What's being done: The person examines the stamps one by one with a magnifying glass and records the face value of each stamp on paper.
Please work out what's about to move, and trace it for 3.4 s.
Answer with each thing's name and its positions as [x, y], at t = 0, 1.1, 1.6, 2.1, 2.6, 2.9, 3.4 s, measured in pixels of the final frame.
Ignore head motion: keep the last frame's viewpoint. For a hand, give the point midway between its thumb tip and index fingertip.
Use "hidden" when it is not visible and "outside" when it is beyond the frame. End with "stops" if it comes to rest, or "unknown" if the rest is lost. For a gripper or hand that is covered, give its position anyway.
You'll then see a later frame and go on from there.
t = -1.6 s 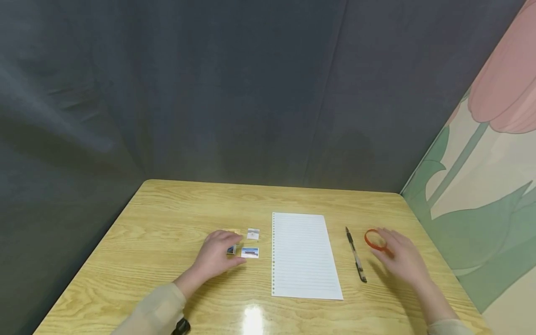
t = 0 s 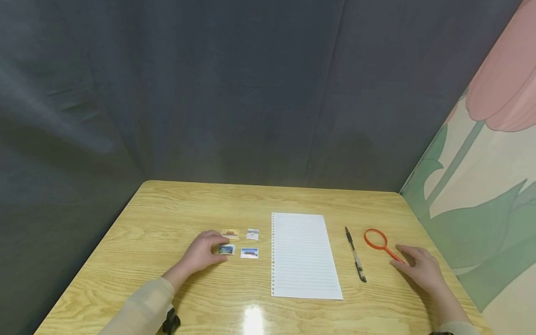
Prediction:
orange magnifying glass: [384, 246] [384, 247] [384, 248] [373, 240] [328, 237] [300, 242] [270, 243]
right hand: [401, 254] [401, 257] [402, 257] [393, 249] [349, 243] [320, 245] [290, 245]

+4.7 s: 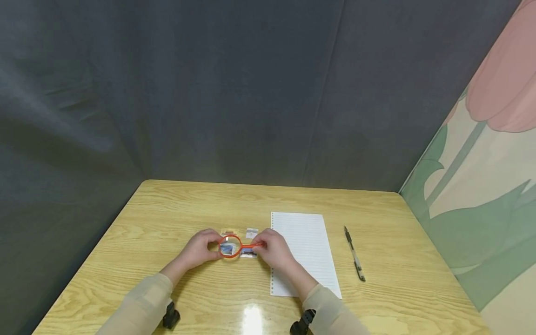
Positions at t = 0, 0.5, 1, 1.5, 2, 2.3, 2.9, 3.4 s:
orange magnifying glass: [239, 247] [239, 246] [238, 246] [237, 247] [237, 246] [249, 238] [323, 231] [362, 236]
left hand: [231, 251] [232, 251] [231, 251] [231, 250] [231, 252] [232, 250] [232, 250] [243, 241]
right hand: [258, 248] [259, 247] [258, 247] [257, 248] [257, 247] [269, 241] [341, 238] [379, 245]

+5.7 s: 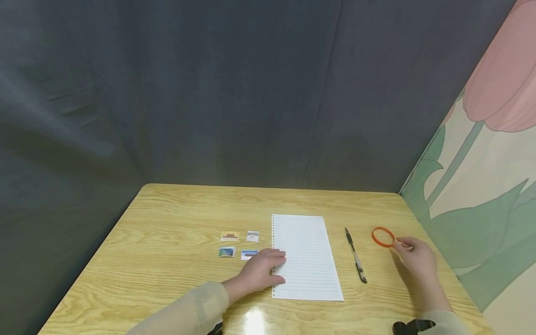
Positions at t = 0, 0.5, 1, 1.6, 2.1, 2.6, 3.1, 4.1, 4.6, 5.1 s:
black pen: [355, 255] [355, 255] [355, 255] [356, 255] [356, 256] [361, 246] [360, 254] [339, 231] [316, 222] [308, 222]
right hand: [402, 242] [366, 237] [357, 238] [356, 238] [356, 241] [357, 240] [357, 237] [326, 225] [304, 221] [298, 225]

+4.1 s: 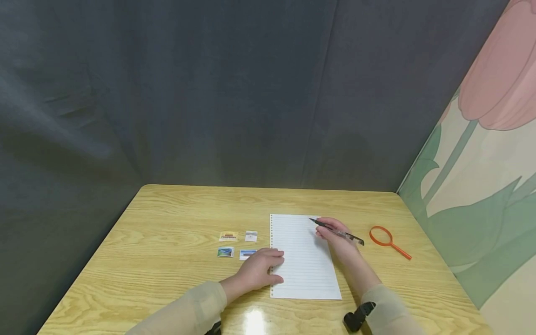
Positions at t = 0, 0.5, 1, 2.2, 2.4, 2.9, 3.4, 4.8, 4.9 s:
black pen: [337, 231] [314, 221] [306, 221] [299, 222] [299, 224] stops
right hand: [323, 225] [302, 220] [296, 224] [290, 226] [291, 229] [291, 233] [293, 231] stops

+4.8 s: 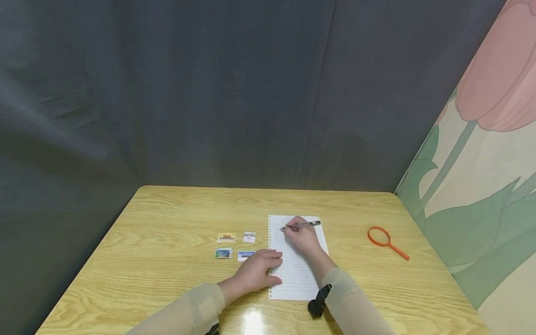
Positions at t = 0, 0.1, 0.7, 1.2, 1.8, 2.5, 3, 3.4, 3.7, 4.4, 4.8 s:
black pen: [301, 225] [302, 225] [301, 230] [307, 227] stops

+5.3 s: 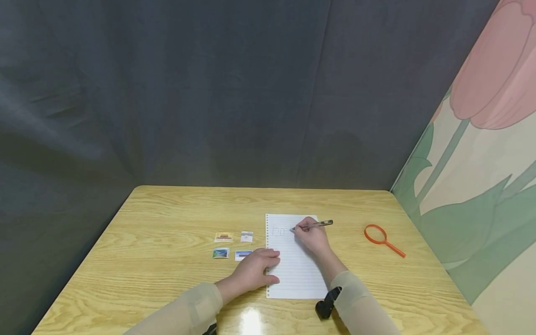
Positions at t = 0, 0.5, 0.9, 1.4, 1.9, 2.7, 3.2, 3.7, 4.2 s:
black pen: [312, 225] [308, 227] [311, 226] [310, 226] [312, 228] [318, 227] [318, 234] [312, 244] [328, 243]
right hand: [303, 229] [300, 231] [302, 230] [301, 231] [303, 234] [307, 227] [308, 226] [310, 226] [323, 225]

